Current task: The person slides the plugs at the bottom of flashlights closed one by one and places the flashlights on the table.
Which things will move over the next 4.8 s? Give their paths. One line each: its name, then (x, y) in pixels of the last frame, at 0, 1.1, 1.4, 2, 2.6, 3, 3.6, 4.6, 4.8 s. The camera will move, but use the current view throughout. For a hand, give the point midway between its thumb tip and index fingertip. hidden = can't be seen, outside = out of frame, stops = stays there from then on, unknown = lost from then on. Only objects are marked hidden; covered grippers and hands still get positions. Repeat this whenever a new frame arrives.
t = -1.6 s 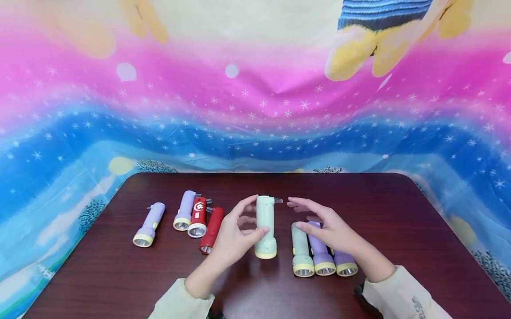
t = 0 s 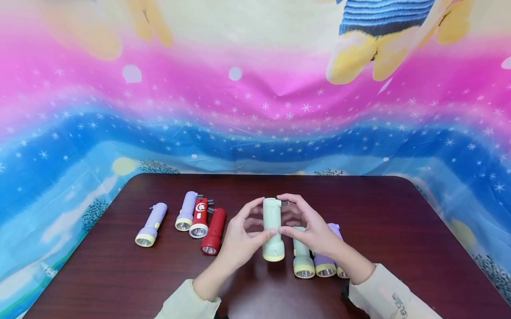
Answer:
pale green flashlight: (273, 229) (273, 233) (273, 233) (274, 236) (275, 237) (277, 236) (268, 234) (260, 235) (261, 235)
left hand: (273, 216) (274, 218) (274, 219) (275, 221) (277, 221) (278, 220) (269, 217) (262, 220) (262, 221)
right hand: (282, 214) (281, 217) (281, 218) (279, 221) (280, 220) (284, 217) (299, 217) (309, 240) (308, 244)

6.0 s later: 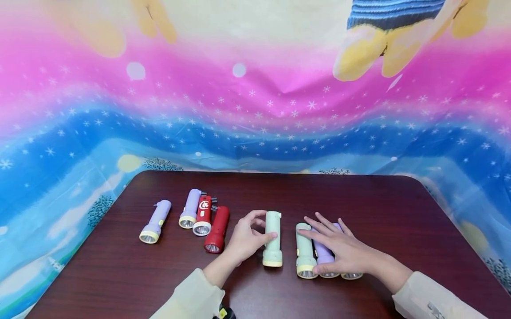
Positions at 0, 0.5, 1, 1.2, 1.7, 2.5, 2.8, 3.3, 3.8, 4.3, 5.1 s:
pale green flashlight: (273, 238) (280, 241) (283, 244) stops
left hand: (274, 224) (282, 228) (286, 230) (286, 230) (287, 232) (286, 236) (279, 240) (258, 228) (224, 214) (218, 212) (230, 219)

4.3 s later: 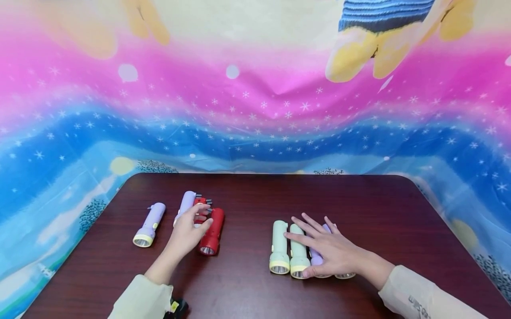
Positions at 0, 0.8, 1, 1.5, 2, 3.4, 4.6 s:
plain red flashlight: (214, 232) (218, 232) (220, 232) (220, 232) (221, 231) (225, 226) (240, 223)
left hand: (213, 214) (225, 221) (227, 221) (226, 223) (226, 221) (230, 217) (243, 213)

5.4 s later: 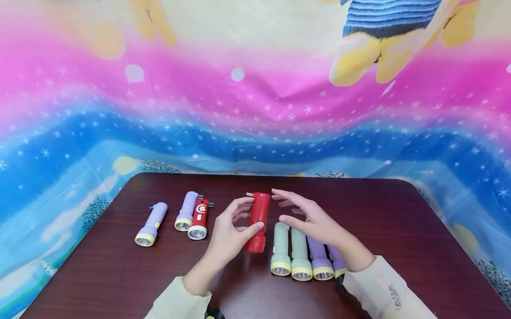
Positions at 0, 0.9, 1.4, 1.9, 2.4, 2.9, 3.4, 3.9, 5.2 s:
plain red flashlight: (259, 222) (266, 223) (268, 224) (272, 226) stops
left hand: (261, 212) (269, 213) (271, 214) (276, 218) stops

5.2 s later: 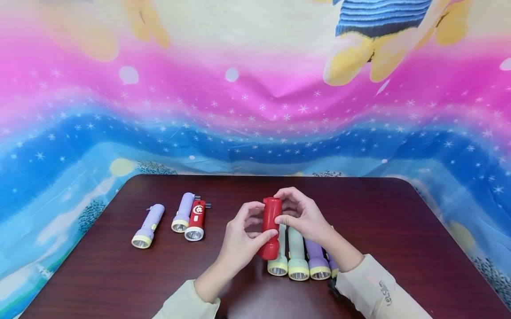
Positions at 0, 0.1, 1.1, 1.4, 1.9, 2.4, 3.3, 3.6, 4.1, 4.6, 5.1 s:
plain red flashlight: (271, 228) (271, 227) (261, 225) (259, 226) (249, 227) (243, 230) (252, 240) (255, 243) (258, 246) stops
left hand: (273, 218) (272, 218) (263, 216) (260, 216) (250, 217) (243, 220) (254, 230) (258, 231) (262, 235) stops
right hand: (277, 209) (276, 208) (279, 205) (282, 204) (291, 209) (302, 226) (298, 252) (293, 255) (288, 258) (288, 258) unknown

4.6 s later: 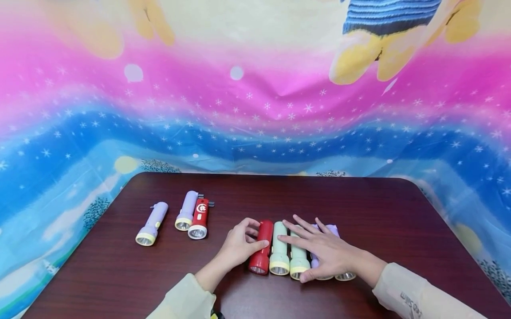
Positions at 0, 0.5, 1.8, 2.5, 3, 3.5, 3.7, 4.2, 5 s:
left hand: (267, 235) (267, 237) (262, 235) (240, 220) (217, 203) (201, 201) (199, 203) (202, 207) (207, 211)

